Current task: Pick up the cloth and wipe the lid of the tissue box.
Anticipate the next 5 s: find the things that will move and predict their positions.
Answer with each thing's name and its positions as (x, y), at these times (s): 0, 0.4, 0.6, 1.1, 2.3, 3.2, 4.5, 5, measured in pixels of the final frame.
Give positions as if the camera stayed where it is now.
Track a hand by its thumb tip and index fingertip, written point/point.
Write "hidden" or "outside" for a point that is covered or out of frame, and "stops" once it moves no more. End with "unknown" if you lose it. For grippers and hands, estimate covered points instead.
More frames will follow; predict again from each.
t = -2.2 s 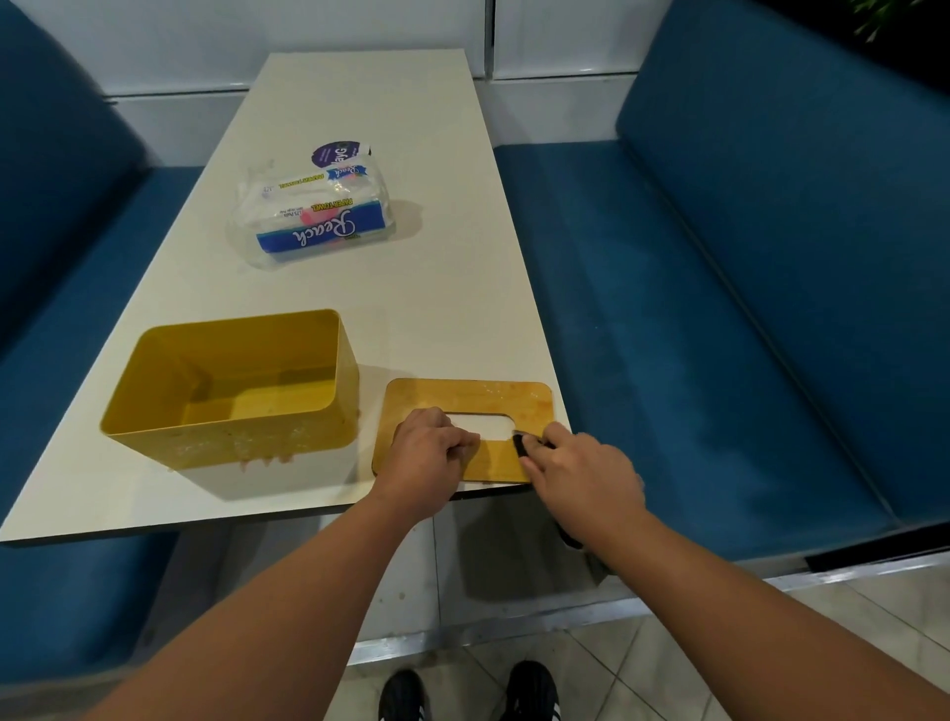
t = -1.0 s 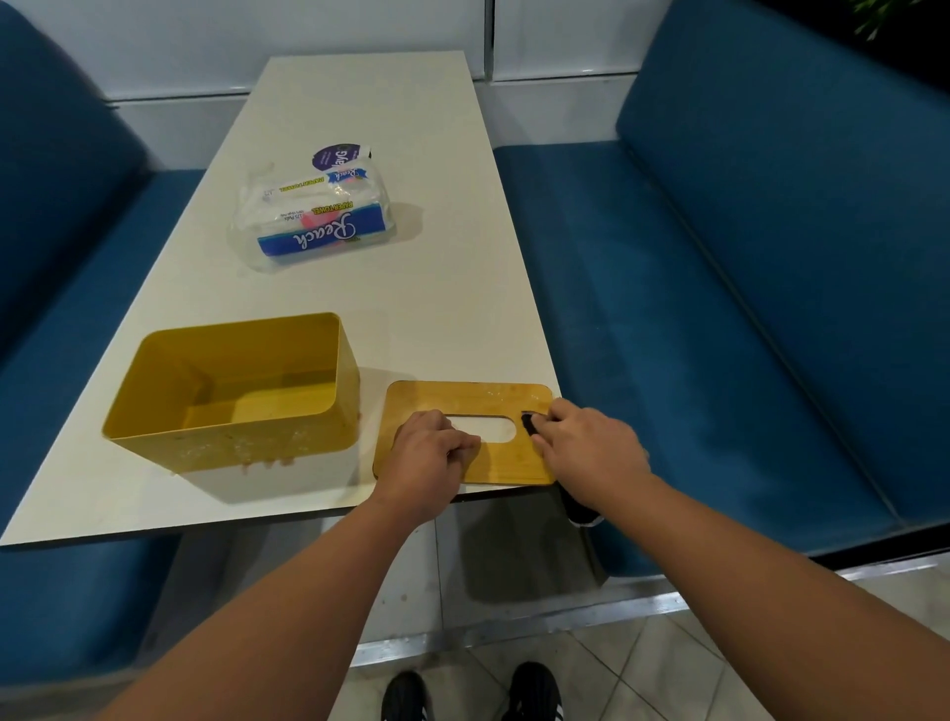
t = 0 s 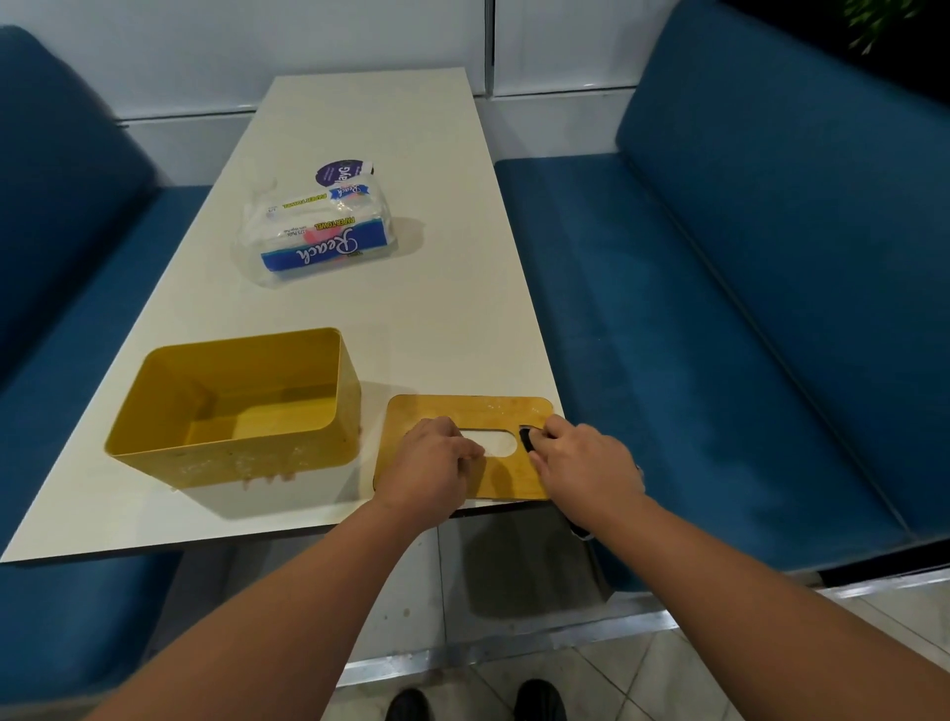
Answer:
black cloth: (528, 439) (585, 510) (510, 427) (507, 414) (520, 392) (480, 412) (550, 556) (544, 530)
left hand: (474, 447)/(482, 435) (494, 460)/(464, 402) stops
right hand: (531, 445)/(535, 441) (542, 423)/(545, 421) (517, 429)/(519, 427) (512, 414)/(514, 414) (531, 396)/(535, 394) (488, 422)/(492, 411) (519, 466)/(519, 452) (526, 461)/(529, 469)

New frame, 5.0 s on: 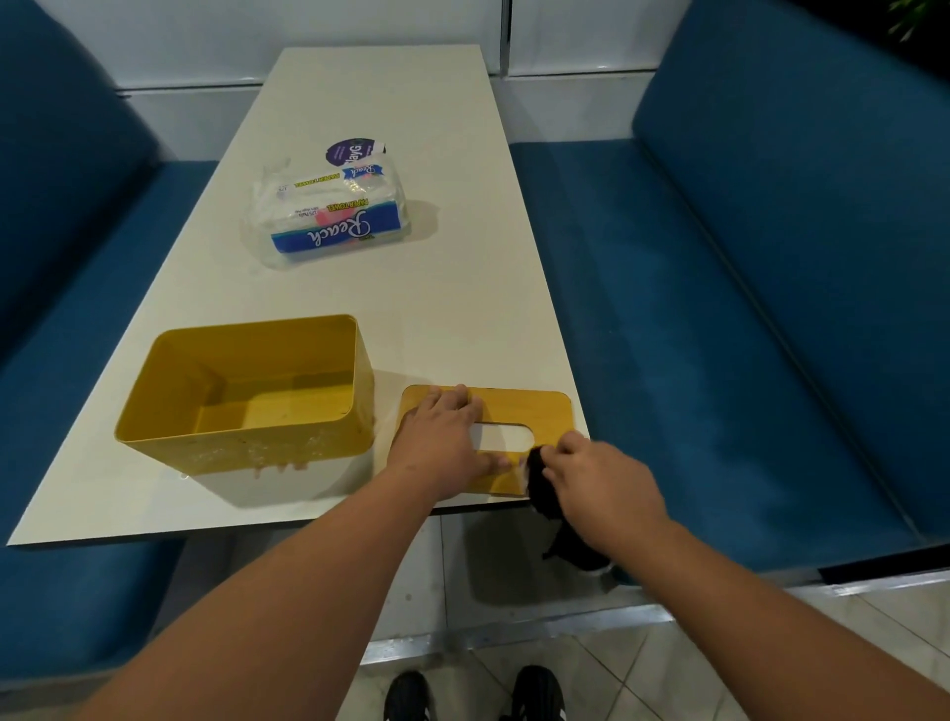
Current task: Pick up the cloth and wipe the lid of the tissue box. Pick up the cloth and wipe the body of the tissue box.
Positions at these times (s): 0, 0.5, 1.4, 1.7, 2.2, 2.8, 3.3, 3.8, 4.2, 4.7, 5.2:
black cloth: (561, 528) (519, 456) (527, 454) (542, 452) (562, 510) (556, 526) (560, 513) (547, 569) (573, 514) (492, 398) (204, 490)
left hand: (510, 453)/(479, 391) (509, 452)/(480, 389) (508, 453)/(478, 388) (509, 452)/(477, 389) (511, 453)/(477, 390) (510, 454)/(477, 392) (510, 452)/(477, 390) (510, 455)/(477, 393) (510, 444)/(478, 398) (474, 280)/(499, 280) (97, 375)/(177, 393)
right hand: (545, 458)/(547, 466) (503, 401)/(509, 407) (504, 386)/(517, 390) (535, 384)/(549, 391) (554, 440)/(559, 444) (535, 451)/(534, 454) (549, 442)/(544, 441) (518, 491)/(514, 484) (552, 434)/(547, 433) (478, 276)/(455, 279) (315, 447)/(314, 400)

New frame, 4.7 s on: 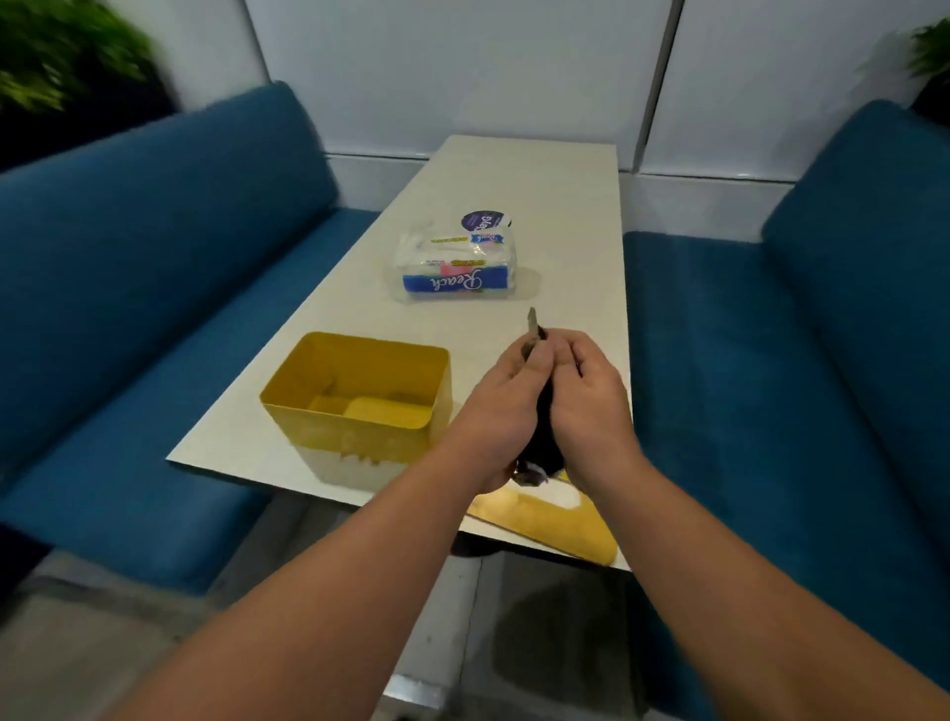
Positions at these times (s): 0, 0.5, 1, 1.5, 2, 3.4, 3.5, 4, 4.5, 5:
black cloth: (540, 439) (308, 449) (218, 483) (263, 452) (340, 438) (326, 427) (332, 427) (321, 420) (268, 409) (239, 388)
yellow plastic tissue box body: (361, 395) (361, 395) (328, 386) (330, 368) (329, 362) (351, 363) (353, 364) (355, 370) (348, 375) (346, 375)
left hand: (546, 338)/(568, 343) (272, 348)/(311, 374) (245, 392)/(263, 403) (303, 375)/(308, 369) (405, 341)/(417, 327) (373, 316)/(383, 315) (382, 317)/(391, 317) (361, 313)/(371, 326) (320, 307)/(327, 318) (325, 326)/(351, 320)
right hand: (551, 336)/(532, 334) (390, 444)/(400, 409) (403, 408)/(401, 407) (405, 348)/(403, 365) (427, 345)/(406, 354) (426, 335)/(412, 348) (428, 335)/(413, 348) (389, 323)/(394, 331) (387, 338)/(390, 339) (383, 338)/(392, 339)

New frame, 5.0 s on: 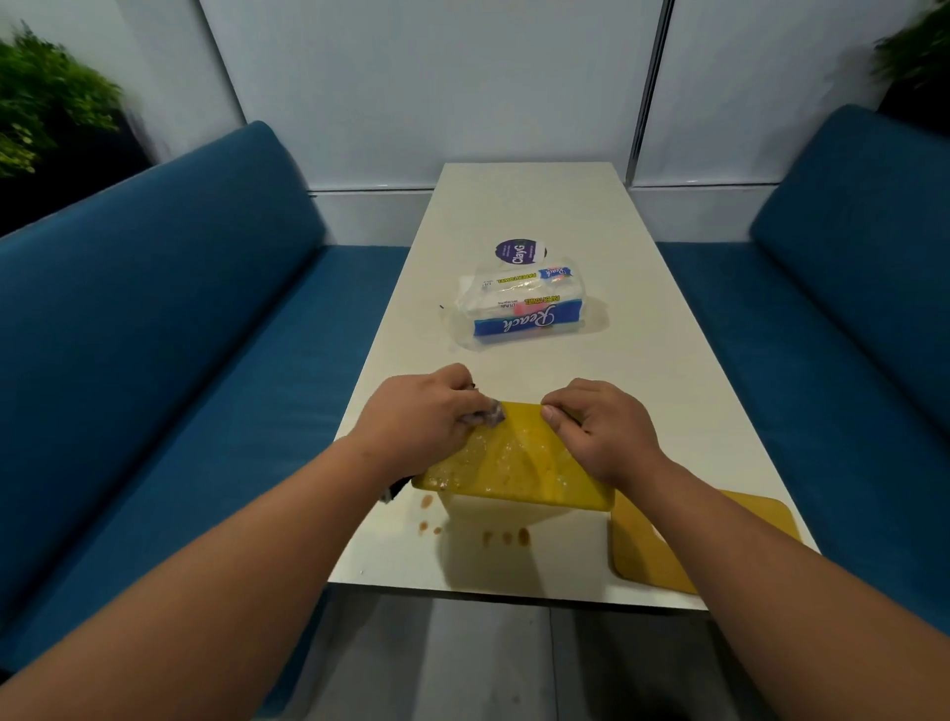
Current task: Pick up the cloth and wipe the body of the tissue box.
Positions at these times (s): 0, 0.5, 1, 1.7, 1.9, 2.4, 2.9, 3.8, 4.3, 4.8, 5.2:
black cloth: (396, 488) (506, 417) (354, 481) (365, 531) (378, 558) (378, 573) (458, 552) (490, 559) (520, 546) (498, 480) (578, 465)
left hand: (485, 403)/(504, 390) (512, 399)/(529, 396) (437, 400)/(446, 394) (415, 450)/(423, 441) (417, 481)/(419, 472) (416, 483)/(417, 473) (418, 490)/(416, 484) (464, 490)/(462, 466) (497, 480)/(491, 462) (496, 485)/(499, 472) (571, 474)/(573, 458)
right hand: (545, 405)/(538, 402) (542, 410)/(537, 407) (544, 405)/(539, 402) (546, 404)/(540, 400) (545, 403)/(538, 401) (546, 407)/(540, 402) (545, 403)/(538, 402) (543, 390)/(536, 387) (539, 380)/(533, 380) stops

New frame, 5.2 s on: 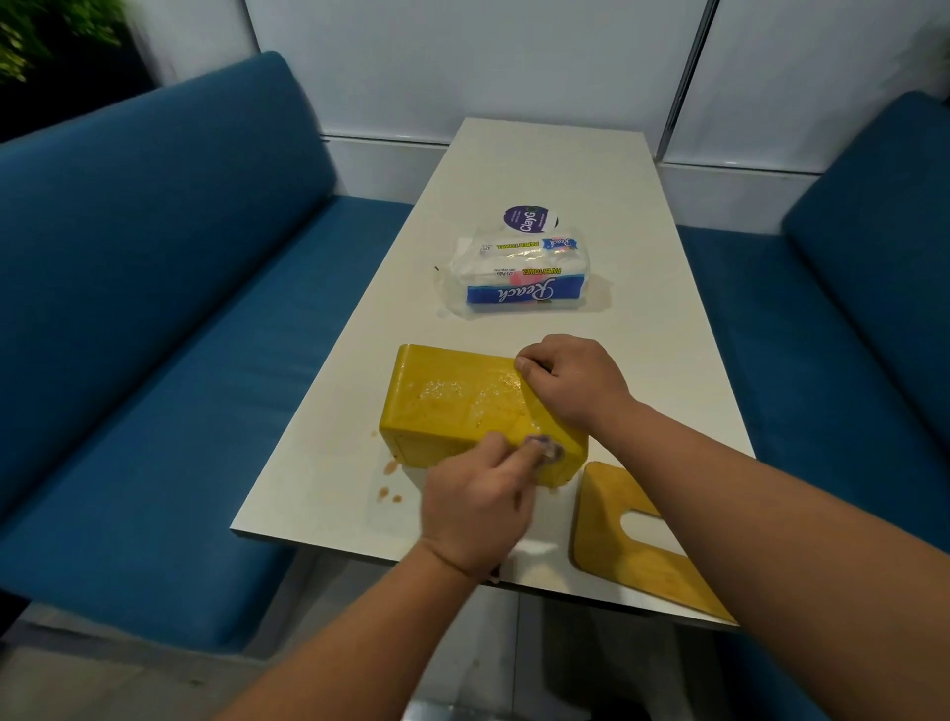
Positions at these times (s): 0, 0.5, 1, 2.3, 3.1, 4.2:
black cloth: (545, 449) (481, 578) (415, 572) (367, 493) (338, 500) (354, 498)
left hand: (536, 457)/(540, 441) (526, 444)/(521, 453) (463, 437)/(466, 441) (409, 365)/(410, 370) (422, 378)/(421, 385) (434, 378)/(442, 375)

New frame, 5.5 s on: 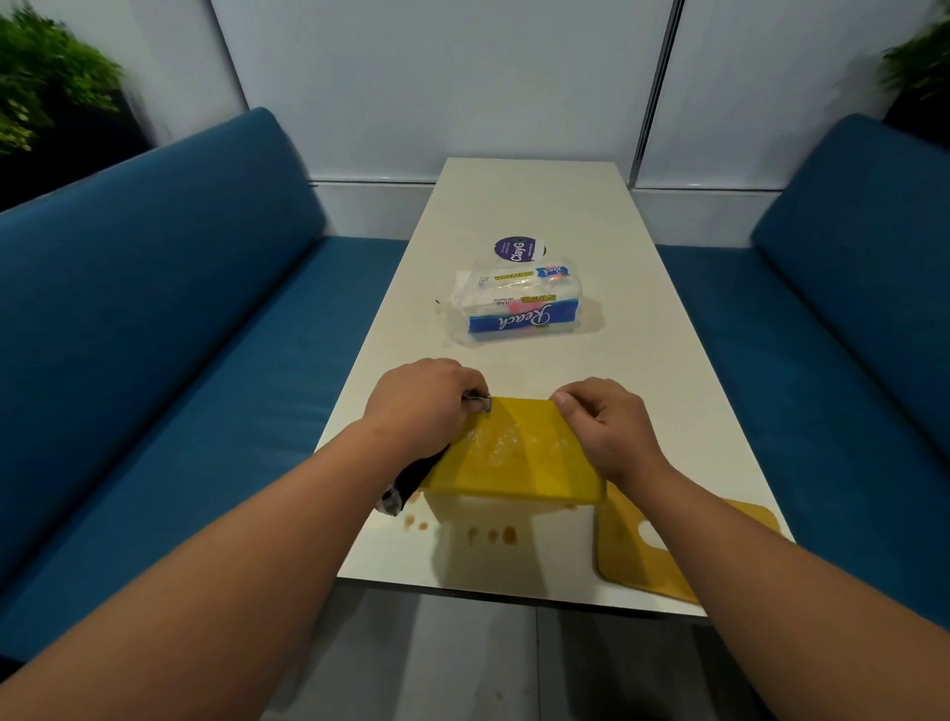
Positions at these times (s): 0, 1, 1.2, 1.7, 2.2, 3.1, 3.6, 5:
black cloth: (408, 480) (446, 491) (372, 486) (387, 534) (404, 534) (440, 538) (461, 512) (387, 500)
left hand: (485, 389)/(487, 386) (545, 429)/(547, 425) (471, 404)/(477, 397) (489, 465)/(499, 466) (498, 443)/(512, 437) (535, 447)/(553, 440) (544, 414)/(554, 408) (431, 389)/(430, 363)
right hand: (558, 397)/(549, 398) (563, 403)/(562, 428) (564, 399)/(561, 426) (558, 393)/(559, 419) (558, 391)/(559, 418) (557, 393)/(558, 419) (556, 395)/(554, 417) (559, 395)/(568, 432)

